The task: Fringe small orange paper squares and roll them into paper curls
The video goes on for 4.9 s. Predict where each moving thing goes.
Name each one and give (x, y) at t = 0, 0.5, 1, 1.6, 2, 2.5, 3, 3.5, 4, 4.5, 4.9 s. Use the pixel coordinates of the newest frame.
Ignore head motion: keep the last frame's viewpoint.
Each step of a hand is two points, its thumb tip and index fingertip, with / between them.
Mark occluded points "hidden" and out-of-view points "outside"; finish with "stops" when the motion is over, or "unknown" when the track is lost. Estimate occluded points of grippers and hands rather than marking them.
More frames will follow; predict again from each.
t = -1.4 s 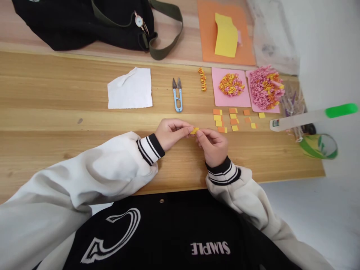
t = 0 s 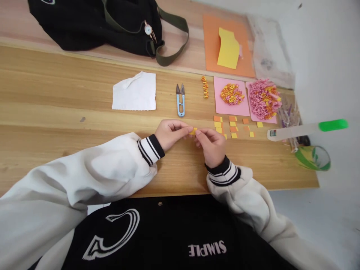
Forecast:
small orange and yellow paper piece: (193, 131) (175, 121) (177, 124) stops
left hand: (196, 127)/(192, 130) (176, 120)/(174, 124) (177, 122)/(177, 125) (177, 123)/(176, 125) (177, 123)/(175, 125) (178, 125)/(175, 125) (178, 125)/(174, 125) (179, 125)/(174, 126) (180, 126)/(177, 125) (179, 126)/(176, 127) (179, 126)/(174, 128)
right hand: (195, 130)/(194, 134) (175, 124)/(176, 126) (178, 124)/(178, 127) (177, 124)/(177, 127) (176, 124)/(178, 126) (177, 125)/(179, 126) (177, 126)/(179, 126) (179, 125)/(180, 125) stops

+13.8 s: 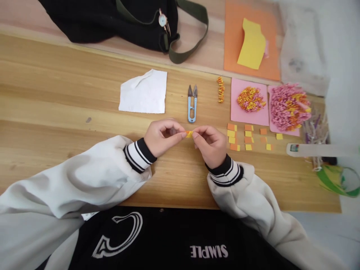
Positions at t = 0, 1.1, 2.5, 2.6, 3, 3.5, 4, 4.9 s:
right hand: (191, 133)/(193, 134) (191, 135)/(189, 139) (191, 134)/(190, 138) (191, 134)/(189, 137) (189, 134)/(187, 137) stops

